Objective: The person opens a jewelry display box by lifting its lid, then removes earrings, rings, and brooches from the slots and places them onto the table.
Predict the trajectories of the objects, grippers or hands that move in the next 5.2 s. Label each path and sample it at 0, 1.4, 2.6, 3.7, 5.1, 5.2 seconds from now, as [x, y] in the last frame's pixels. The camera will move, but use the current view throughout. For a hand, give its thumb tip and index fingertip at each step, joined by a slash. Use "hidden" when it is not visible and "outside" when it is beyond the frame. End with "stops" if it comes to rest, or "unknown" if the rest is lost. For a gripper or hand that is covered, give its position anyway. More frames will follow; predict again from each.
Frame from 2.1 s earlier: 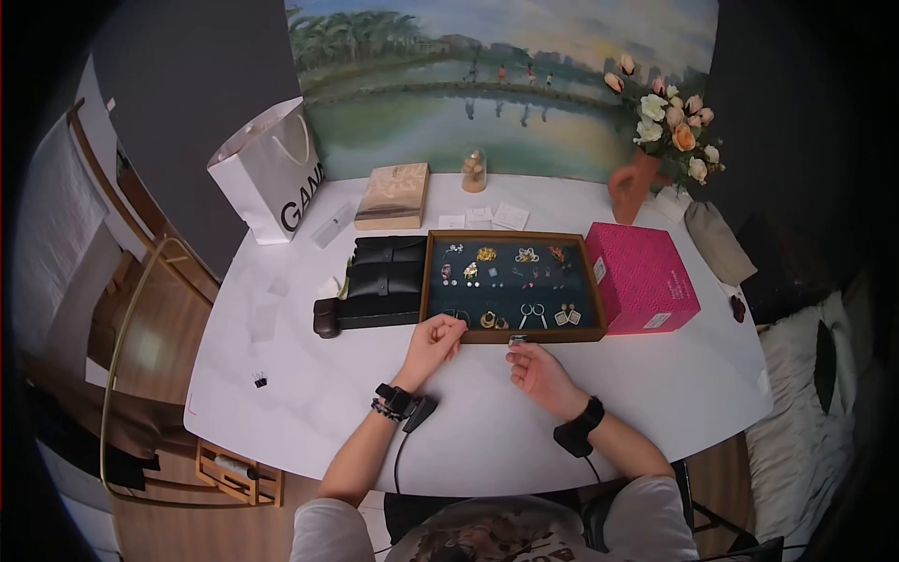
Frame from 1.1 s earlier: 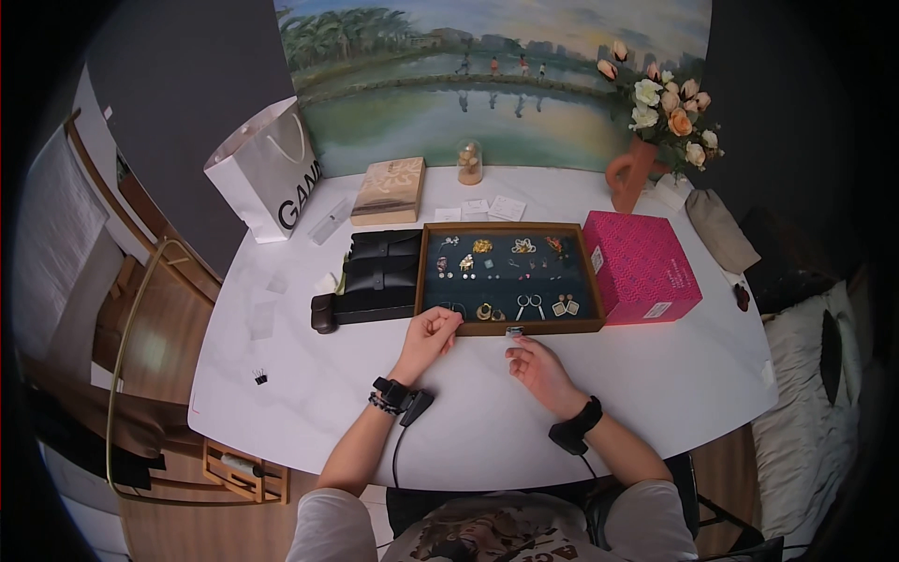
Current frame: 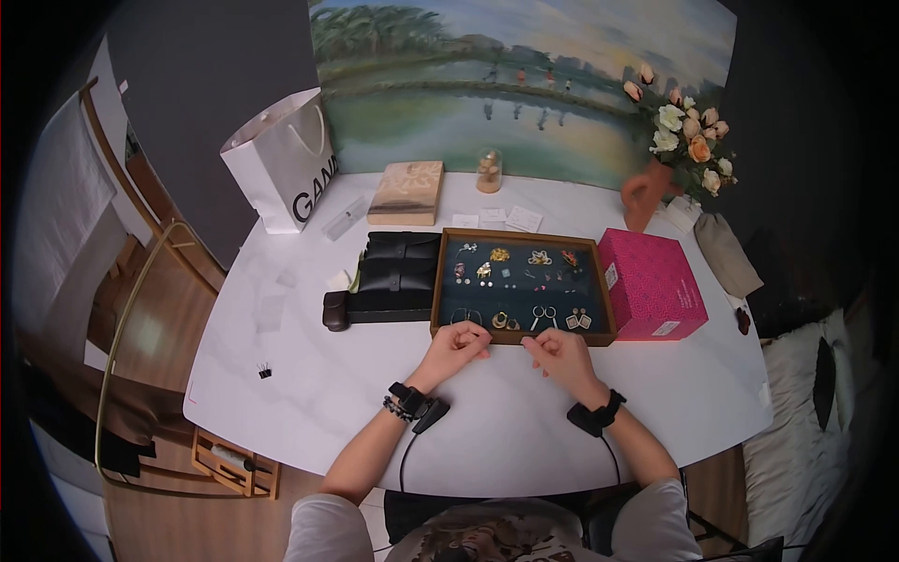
wooden glass jewelry box lid: [521, 282] [528, 181] stops
left hand: [486, 338]/[489, 339] [480, 333]/[486, 333] [481, 331]/[486, 329] [459, 308]/[453, 306] [502, 314]/[496, 311] [500, 315]/[494, 312]
right hand: [526, 345]/[530, 349] [534, 137]/[548, 129] [507, 309]/[516, 301] [478, 311]/[486, 311] [515, 323]/[522, 322] [521, 323]/[526, 322]

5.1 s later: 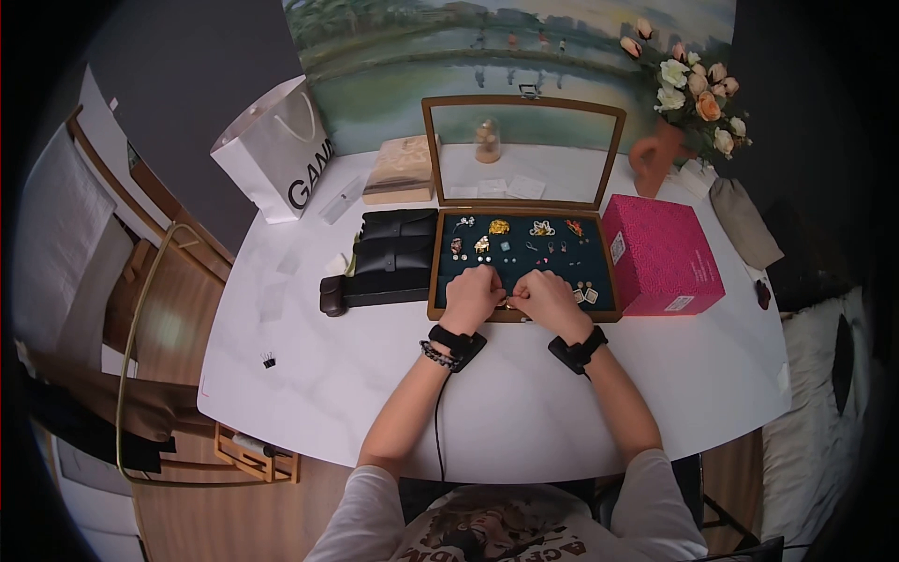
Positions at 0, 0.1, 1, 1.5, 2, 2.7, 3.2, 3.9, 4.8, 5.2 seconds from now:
chunky gold hoop earring: [501, 302] [500, 301] hidden hidden hidden hidden hidden hidden hidden [489, 348]
chunky gold hoop earring: [510, 303] [512, 302] [517, 343] [504, 335] hidden hidden hidden hidden [510, 350] hidden
silver ring-and-bar earring: [538, 290] [538, 290] [538, 290] [538, 290] [540, 302] [544, 324] [544, 327] [547, 336] [547, 336] hidden
silver ring-and-bar earring: [552, 289] [552, 289] [552, 289] [552, 289] [555, 290] [568, 310] [560, 327] [574, 336] stops
left hand: [501, 290]/[493, 288] [498, 292]/[492, 289] [495, 331]/[495, 326] [493, 318]/[490, 318] [541, 285]/[530, 282] [548, 315]/[547, 305] [540, 324]/[538, 319] [540, 326]/[539, 317] [538, 318]/[530, 315] [584, 308]/[582, 294]
right hand: [513, 300]/[521, 298] [520, 299]/[526, 298] [519, 334]/[524, 330] [511, 323]/[513, 322] [561, 282]/[565, 280] [566, 295]/[568, 295] [552, 317]/[553, 318] [553, 316]/[552, 313] [594, 296]/[596, 296] [594, 305]/[599, 299]

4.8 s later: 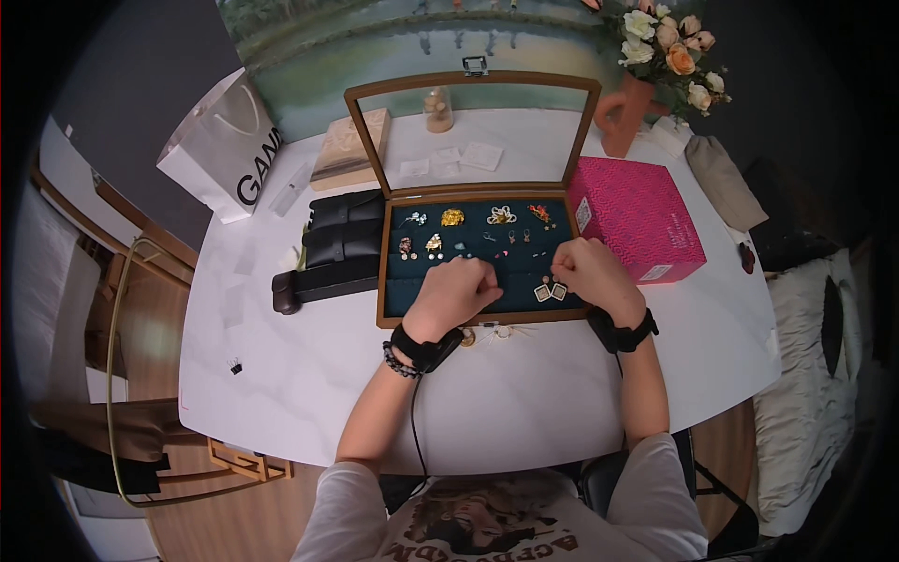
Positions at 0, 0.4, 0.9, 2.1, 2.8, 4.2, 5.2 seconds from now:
square drop earring: [542, 291] [551, 287] hidden [542, 338] stops
square drop earring: [559, 289] [562, 289] hidden [559, 328] [559, 328] hidden hidden
left hand: [494, 300]/[486, 298] [547, 284]/[544, 269] [547, 275]/[546, 271] [528, 263]/[521, 258] [531, 247]/[528, 248] [500, 261]/[496, 255] [518, 333]/[516, 327]
right hand: [557, 272]/[559, 272] [559, 281]/[564, 274] [561, 279]/[566, 277] [547, 252]/[548, 249] [557, 256]/[558, 255] [518, 259]/[520, 256] [539, 343]/[541, 347]

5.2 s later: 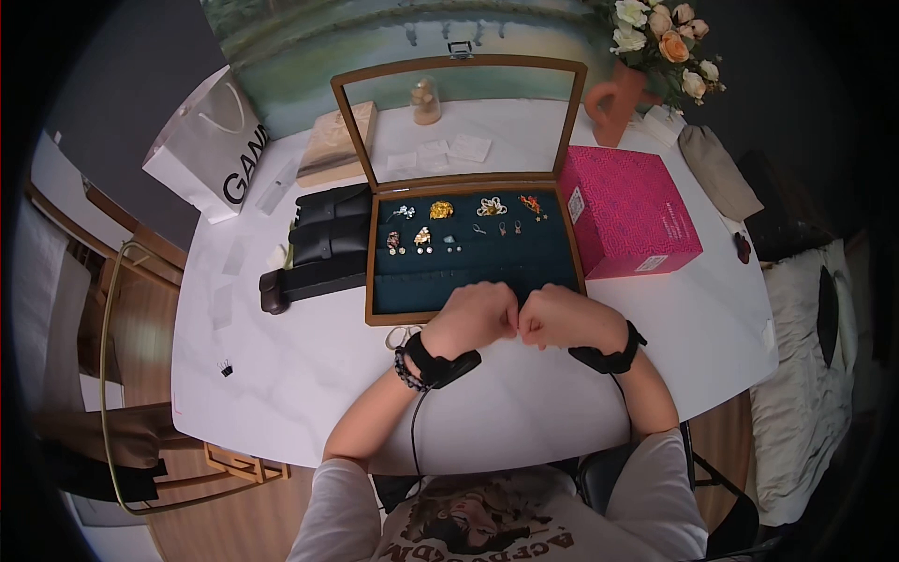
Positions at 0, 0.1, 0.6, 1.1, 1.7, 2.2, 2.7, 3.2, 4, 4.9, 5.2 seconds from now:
small pearl stud: [449, 249] [449, 249] [449, 249] [449, 249] [449, 249] [449, 249] [449, 249] [451, 251] hidden hidden [506, 350]
small pearl stud: [458, 249] [458, 249] [458, 249] [458, 249] [458, 249] [458, 249] [458, 249] [460, 249] hidden hidden [516, 352]
left hand: [511, 328]/[508, 322] [507, 349]/[507, 340] [502, 320]/[503, 314] [461, 281]/[465, 275] [429, 243]/[422, 240] [427, 242]/[422, 240] [426, 244]/[420, 240] [447, 256]/[446, 245] [488, 354]/[488, 347] [440, 279]/[434, 268] [414, 257]/[408, 246]
right hand: [533, 338]/[535, 342] [537, 345]/[539, 347] [523, 316]/[524, 320] [504, 319]/[505, 321] [502, 324]/[508, 330] [496, 326]/[506, 330] [522, 355]/[529, 358] [463, 255]/[463, 249] [509, 355]/[510, 357] [509, 329]/[515, 329] [455, 264]/[455, 262]

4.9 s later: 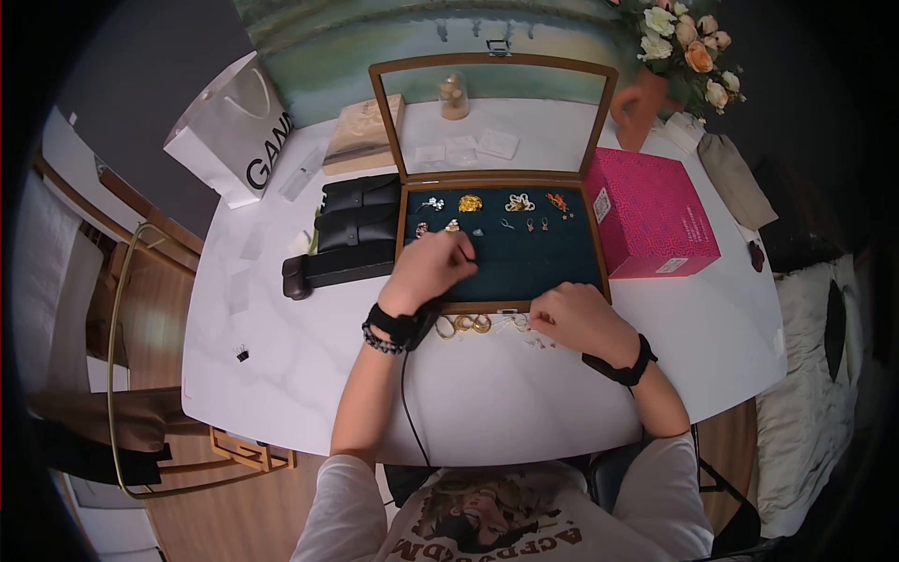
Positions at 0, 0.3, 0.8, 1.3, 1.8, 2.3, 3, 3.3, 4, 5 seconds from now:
white pearl earring: [449, 242] [449, 242] [448, 242] [469, 276] [492, 311] [513, 346] stops
white pearl earring: [458, 242] [458, 242] [455, 240] [478, 277] [502, 317] [524, 356] stops
gray pearl earring: [421, 241] [421, 241] [421, 241] [421, 241] [421, 241] hidden hidden hidden hidden [498, 355]
left hand: [471, 270]/[465, 259] [444, 247]/[438, 237] [449, 241]/[445, 235] [489, 335]/[493, 324] [499, 349]/[503, 331] [428, 243]/[425, 236] [419, 242]/[416, 235] [419, 242]/[414, 237] [418, 237]/[413, 234] [484, 354]/[485, 354]
right hand: [538, 321]/[543, 322] [486, 255]/[486, 254] [457, 237]/[462, 235] [510, 320]/[509, 316] [524, 350]/[522, 346] [509, 293]/[512, 291] [430, 243]/[433, 239] [429, 228]/[439, 226] [493, 353]/[498, 355] [523, 349]/[528, 346]

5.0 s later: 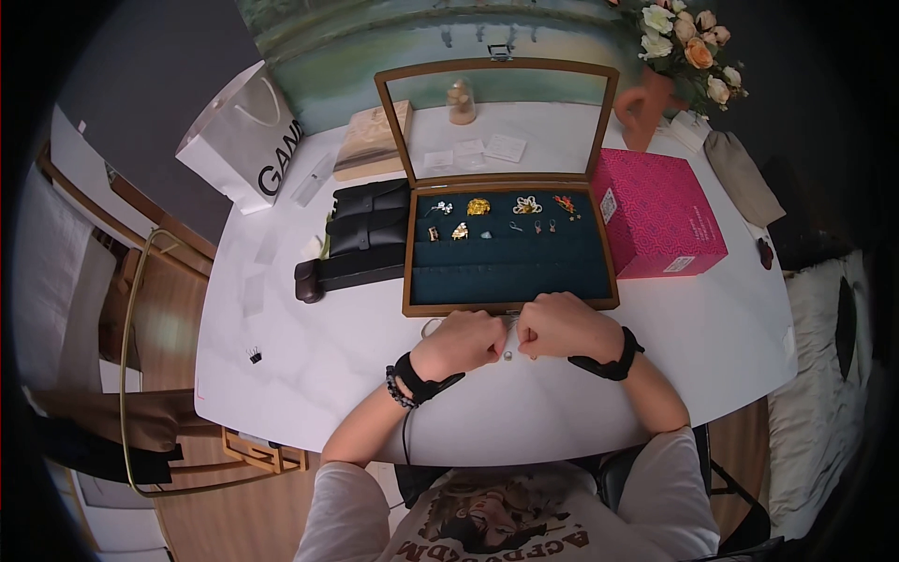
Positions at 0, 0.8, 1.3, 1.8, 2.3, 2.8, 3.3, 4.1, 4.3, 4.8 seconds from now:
pink gemstone ring: [433, 233] [431, 232] [430, 232] [435, 268] [440, 306] [446, 347] stops
ornate gold ring: [459, 232] [459, 231] [459, 226] [473, 332] [476, 355] stops
blue square stone ring: [486, 235] [486, 235] [486, 235] [486, 235] [486, 235] [486, 235] [492, 231] [443, 376] stops
left hand: [493, 355]/[494, 354] [434, 236]/[429, 221] [429, 235]/[426, 227] [460, 321]/[463, 314] [465, 358]/[469, 344] [481, 267]/[475, 258] [494, 235]/[484, 229] [447, 384]/[447, 375] [451, 374]/[449, 360] [461, 305]/[453, 295]
right hand: [531, 349]/[536, 346] [469, 234]/[472, 229] [458, 231]/[462, 226] [482, 323]/[483, 323] [482, 344]/[479, 343] [536, 243]/[537, 240] [515, 220]/[519, 219] [529, 227]/[526, 225] [529, 227]/[528, 224] [521, 235]/[524, 223]

